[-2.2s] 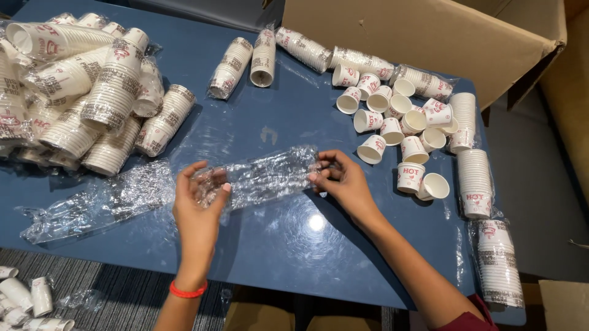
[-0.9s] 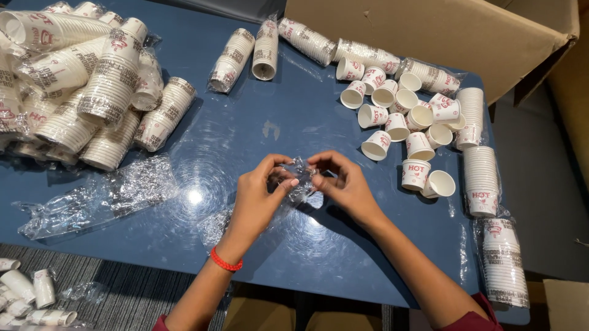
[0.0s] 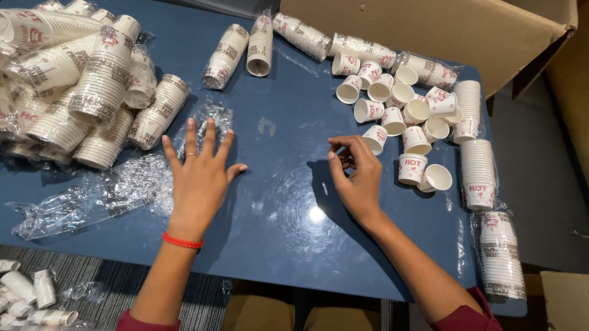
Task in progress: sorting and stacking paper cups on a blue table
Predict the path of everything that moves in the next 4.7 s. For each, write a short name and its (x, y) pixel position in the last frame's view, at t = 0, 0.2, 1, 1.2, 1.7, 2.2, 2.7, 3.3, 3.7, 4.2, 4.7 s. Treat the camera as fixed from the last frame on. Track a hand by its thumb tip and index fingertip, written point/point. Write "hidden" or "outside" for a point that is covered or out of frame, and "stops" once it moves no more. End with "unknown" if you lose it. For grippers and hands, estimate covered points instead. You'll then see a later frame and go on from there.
white paper cup: (375, 139) (363, 139) (320, 139) (328, 161) (323, 169) stops
white paper cup: (411, 169) (411, 169) (411, 169) (411, 169) (411, 169) (408, 171) (405, 173) (319, 129) (281, 114) (277, 113) (362, 129)
white paper cup: hidden hidden hidden hidden hidden hidden hidden hidden (374, 109) (325, 168) (322, 164)
left hand: (242, 163)/(227, 127) (251, 161)/(236, 120) (332, 154)/(321, 124) (339, 175)/(326, 147) (339, 193)/(317, 134) (338, 180)/(316, 132) (336, 179)/(320, 133) (336, 153)/(323, 106) (298, 118)/(286, 93) (281, 110)/(279, 96) (321, 141)/(323, 110)
right hand: (331, 153)/(330, 144) (353, 141)/(352, 134) (339, 139)/(341, 129) (374, 134)/(376, 129) (412, 156)/(414, 144) (400, 156)/(395, 135) (398, 183)/(403, 153) (338, 136)/(336, 131) (380, 124)/(375, 124) (326, 186)/(327, 178) (361, 154)/(363, 148)

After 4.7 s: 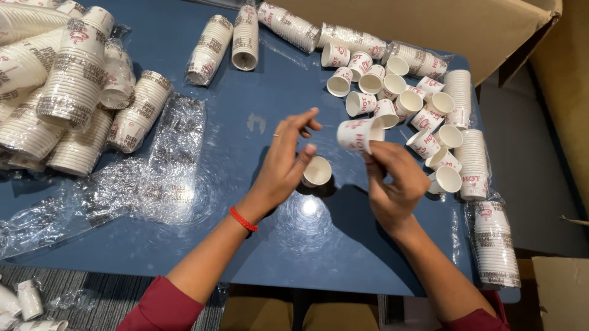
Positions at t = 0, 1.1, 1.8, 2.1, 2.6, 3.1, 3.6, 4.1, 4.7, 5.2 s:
white paper cup: (316, 173) (341, 164) (323, 171) (319, 171) (322, 175) stops
white paper cup: (360, 135) (346, 162) (325, 169) (321, 168) hidden hidden hidden hidden hidden hidden
white paper cup: (386, 112) hidden (373, 121) (352, 142) (325, 171) (325, 171) hidden hidden hidden hidden
white paper cup: (445, 180) (445, 180) (445, 180) (445, 180) (445, 180) (419, 171) (325, 172) (327, 171) hidden hidden
white paper cup: (443, 161) (443, 161) (443, 161) (443, 161) (443, 161) (443, 161) (443, 161) (430, 161) (327, 171) (328, 169)
white paper cup: (423, 143) (423, 143) (423, 143) (423, 143) (423, 143) (423, 143) (423, 143) (423, 143) (423, 143) (335, 104)
white paper cup: (360, 104) (350, 106) (348, 96) stops
left hand: (315, 147)/(316, 112) (343, 177)/(353, 145) (334, 190)/(328, 149) (333, 186)/(319, 145) (335, 188)/(325, 161) (337, 189)/(326, 162) (331, 190)/(327, 163) (339, 190)/(327, 161) (338, 195)/(324, 162) (339, 192)/(320, 153)
right hand: (357, 158)/(359, 152) (352, 132)/(343, 102) (363, 122)/(365, 113) (344, 142)/(349, 105) (349, 166)/(348, 138) (419, 180)/(424, 170) (343, 189)/(329, 176) (439, 167)/(442, 153) (331, 193)/(334, 178) (345, 130)/(335, 114)

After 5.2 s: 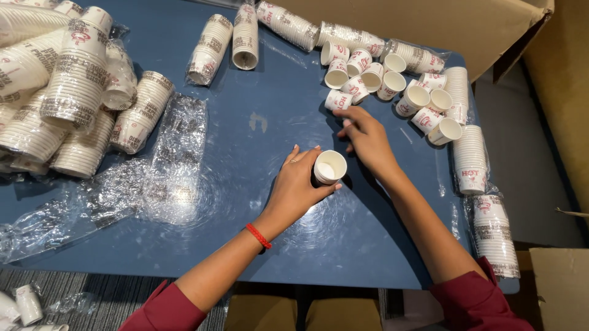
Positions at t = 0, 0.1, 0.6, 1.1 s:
white paper cup: (338, 101) (346, 109) (332, 169) (337, 173)
left hand: (341, 189)/(321, 150) (340, 189)/(321, 151) (336, 188)/(324, 153) (343, 206)/(333, 153)
right hand: (346, 128)/(335, 112) (352, 123)/(345, 117) (344, 187)/(330, 173) (340, 97)/(340, 65)

